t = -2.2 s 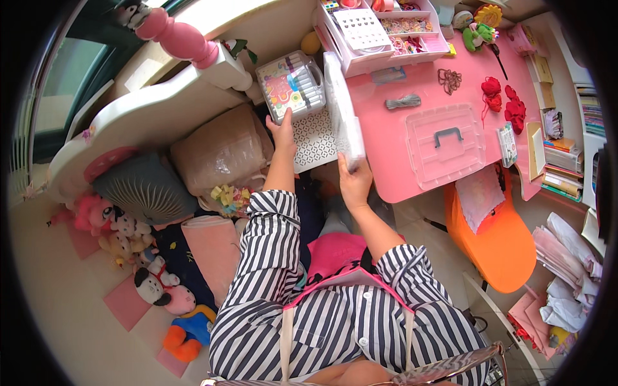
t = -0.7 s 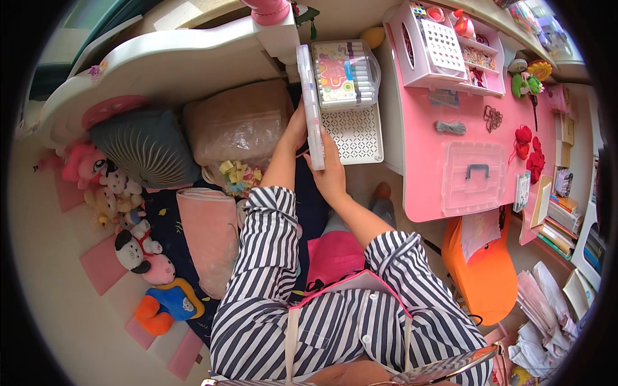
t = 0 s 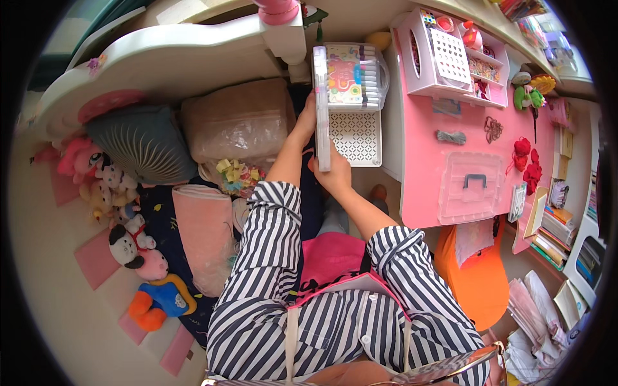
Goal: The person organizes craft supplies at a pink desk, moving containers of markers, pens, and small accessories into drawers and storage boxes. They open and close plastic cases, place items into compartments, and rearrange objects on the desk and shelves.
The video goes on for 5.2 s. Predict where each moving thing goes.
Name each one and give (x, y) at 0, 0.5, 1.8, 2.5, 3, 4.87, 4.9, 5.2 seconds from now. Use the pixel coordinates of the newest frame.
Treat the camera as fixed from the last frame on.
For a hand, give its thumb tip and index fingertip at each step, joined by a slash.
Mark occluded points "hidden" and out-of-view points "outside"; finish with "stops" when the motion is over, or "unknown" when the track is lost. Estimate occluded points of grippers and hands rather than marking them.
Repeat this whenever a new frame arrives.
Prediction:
flat clear case of white markers: (322, 108) (318, 93) (475, 189) (484, 171) stops
clear marker box with handle and colorful label: (355, 77) (355, 77) (355, 77) (355, 77) (347, 80) (326, 141) (325, 141) (350, 109)
left hand: (315, 92)/(322, 90) (336, 124)/(315, 100) (373, 136)/(374, 130) (313, 94)/(311, 94) (306, 53)/(323, 60) (285, 140)/(294, 143) (287, 148)/(296, 149) (332, 128)/(347, 122)
right hand: (317, 163)/(329, 136) (321, 170)/(332, 129) (485, 225)/(486, 214) (387, 119)/(371, 127) (356, 103)/(361, 106) (351, 132)/(355, 112) (348, 128)/(351, 106) (340, 87)/(330, 75)

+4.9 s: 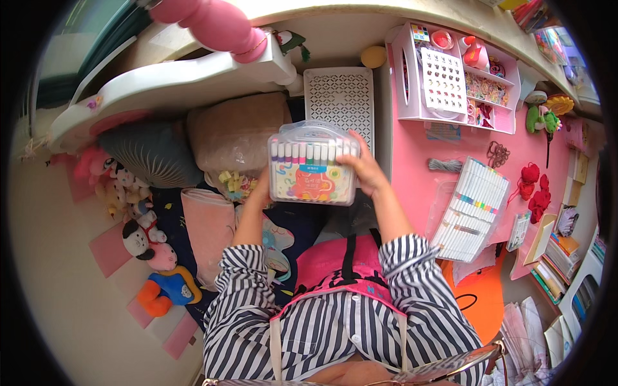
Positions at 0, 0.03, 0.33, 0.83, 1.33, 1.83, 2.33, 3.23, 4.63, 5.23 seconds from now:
flat clear case of white markers: (471, 210) (471, 210) (471, 210) (471, 210) (471, 210) (471, 210) (471, 210) (471, 210) (471, 218) (396, 180)
clear marker box with handle and colorful label: (313, 166) (312, 166) (337, 133) (332, 115) (333, 108) (335, 103) (328, 107) (328, 101) stops
left hand: (279, 159)/(290, 160) (281, 166)/(291, 166) (324, 149)/(342, 140) (333, 136)/(345, 128) (291, 131)/(310, 123) (292, 118)/(308, 118) (297, 129)/(309, 124) (298, 120)/(309, 115) (359, 140)/(363, 123) (349, 146)/(359, 126)
right hand: (339, 157)/(348, 132) (335, 154)/(344, 126) (328, 111)/(323, 93) (317, 99)/(318, 90) (359, 104)/(369, 107) (357, 96)/(361, 104) (356, 99)/(361, 102) (353, 88)/(354, 92) (480, 268)/(487, 263) (399, 235)/(421, 227)

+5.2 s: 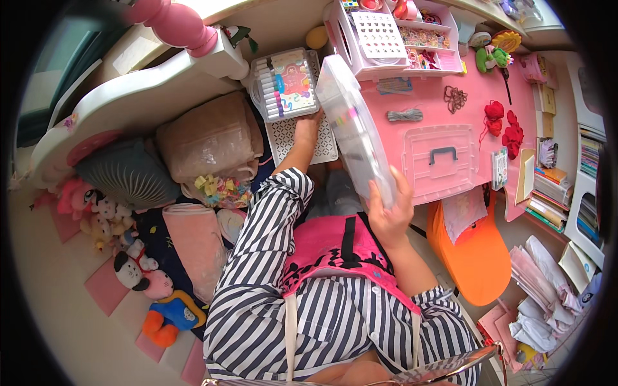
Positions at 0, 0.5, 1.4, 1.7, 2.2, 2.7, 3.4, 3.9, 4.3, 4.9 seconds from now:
flat clear case of white markers: (355, 130) (330, 92) (328, 93) (321, 98) (324, 94) (319, 78) (327, 88) (330, 99) (335, 100) (326, 98)
left hand: (312, 128)/(318, 107) (316, 131)/(318, 119) (266, 117)/(275, 117) (264, 108)/(275, 105) (265, 100)/(282, 94) (258, 111)/(272, 109) (267, 107)/(267, 110) (272, 184)/(276, 174) (263, 217)/(264, 208) (310, 210)/(308, 199)
right hand: (373, 183)/(392, 167) (336, 121)/(341, 100) (333, 132)/(343, 104) (339, 131)/(349, 101) (341, 129)/(351, 99) (325, 133)/(327, 96) (332, 145)/(338, 108) (336, 132)/(355, 96) (351, 130)/(365, 102) (355, 149)/(359, 130)

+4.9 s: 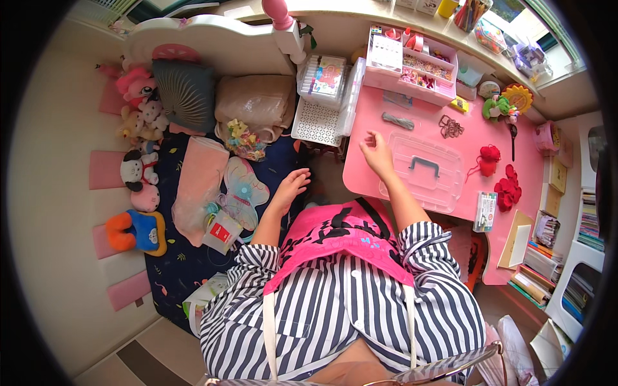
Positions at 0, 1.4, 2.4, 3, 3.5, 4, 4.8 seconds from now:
flat clear case of white markers: (351, 96) (434, 191) (445, 197) (442, 197) (442, 199) (438, 204) (437, 158)
clear marker box with handle and colorful label: (323, 79) (331, 74) (311, 119) (313, 123) (312, 119) (310, 116) (331, 113)
clear marker box with handle and colorful label: hidden hidden (325, 86) (325, 86) (325, 86) (325, 86) (322, 101)
left hand: (303, 174)/(307, 169) (317, 88)/(313, 88) (300, 132)/(301, 130) (294, 130)/(293, 133) (304, 133)/(309, 137) (300, 132)/(301, 136) (337, 96)/(329, 80)
right hand: (359, 143)/(368, 132) (439, 240)/(444, 245) (463, 243)/(465, 245) (468, 235)/(469, 234) (466, 235)/(470, 226) (465, 233)/(467, 229) (451, 217)/(457, 222)

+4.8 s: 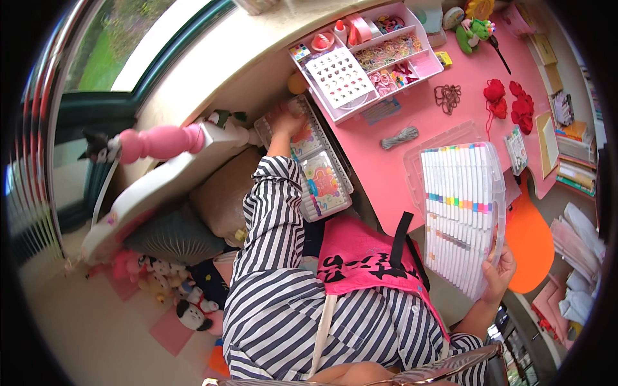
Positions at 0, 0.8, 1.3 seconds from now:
clear marker box with handle and colorful label: (293, 130) (294, 145) (298, 152)
left hand: (303, 115)/(281, 100) (311, 119)/(295, 108) (305, 134)/(295, 112)

